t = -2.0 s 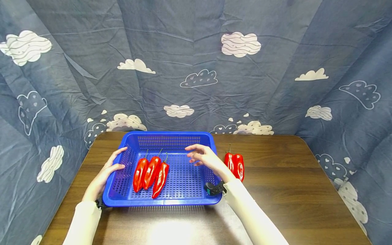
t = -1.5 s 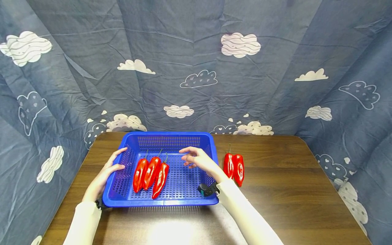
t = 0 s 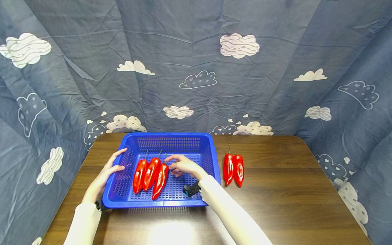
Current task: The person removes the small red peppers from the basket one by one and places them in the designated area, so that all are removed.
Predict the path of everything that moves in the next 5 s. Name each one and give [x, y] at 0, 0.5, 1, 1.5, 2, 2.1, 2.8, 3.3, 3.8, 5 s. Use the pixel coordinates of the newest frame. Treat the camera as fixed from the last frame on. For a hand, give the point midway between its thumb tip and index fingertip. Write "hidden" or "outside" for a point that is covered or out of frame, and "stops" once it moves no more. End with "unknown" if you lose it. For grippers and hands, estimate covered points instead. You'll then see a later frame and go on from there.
red pepper: [161, 180] [161, 181] [161, 182] [162, 179] [163, 173] [164, 173] [168, 168] [172, 165] [177, 162] [192, 160]
right hand: [173, 165] [171, 168] [168, 170] [169, 167] [171, 162] [172, 162] [174, 157] [177, 154] [181, 151] [197, 149]

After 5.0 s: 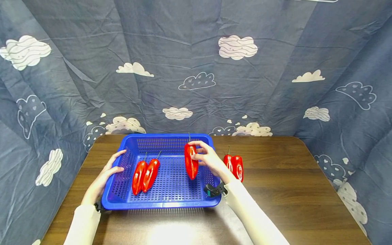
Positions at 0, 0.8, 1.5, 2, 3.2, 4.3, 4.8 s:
red pepper: [191, 161] [203, 160] [212, 159] [218, 160] [233, 168] [248, 172] [250, 173]
right hand: [196, 150] [208, 148] [217, 148] [224, 149] [239, 157] [252, 162] [254, 163]

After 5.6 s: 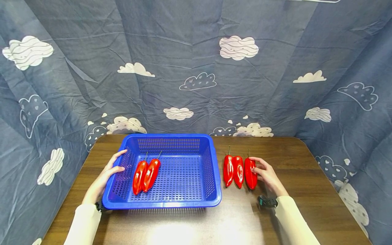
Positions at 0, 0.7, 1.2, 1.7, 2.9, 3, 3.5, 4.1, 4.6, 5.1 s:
right hand: [256, 163] [253, 163] [253, 162] [258, 160] [245, 154] [243, 154] [233, 154] [221, 153] [214, 151] [205, 151]

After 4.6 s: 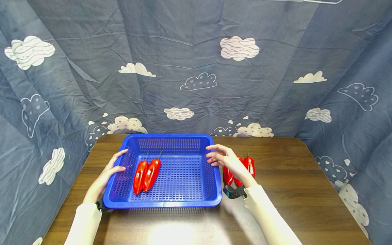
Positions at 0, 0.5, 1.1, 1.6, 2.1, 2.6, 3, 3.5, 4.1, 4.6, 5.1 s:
right hand: [214, 151] [205, 151] [194, 153] [188, 156] [182, 157] [177, 159] [173, 160] [170, 161] [164, 164] stops

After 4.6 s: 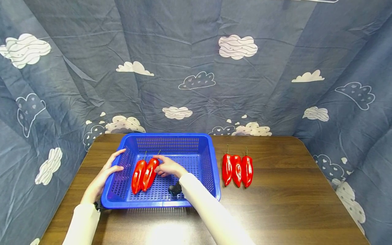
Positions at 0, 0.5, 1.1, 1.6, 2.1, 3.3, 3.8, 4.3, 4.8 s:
red pepper: [149, 174] [151, 174] [153, 172] [156, 170] [159, 167] [172, 163] [179, 163] [186, 165] [190, 165]
right hand: [160, 164] [160, 163] [160, 161] [162, 160] [165, 156] [177, 152] [185, 151] [191, 153] [195, 153]

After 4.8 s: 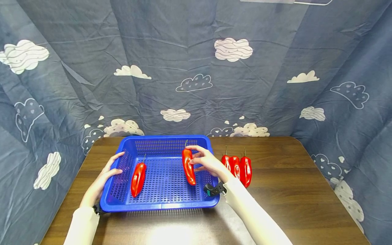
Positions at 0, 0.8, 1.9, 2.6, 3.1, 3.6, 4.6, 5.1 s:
red pepper: [189, 167] [199, 163] [218, 163] [228, 164] [236, 165] [243, 166] [257, 169] [259, 171]
right hand: [194, 154] [205, 150] [224, 151] [234, 153] [241, 153] [248, 154] [262, 157] [265, 159]

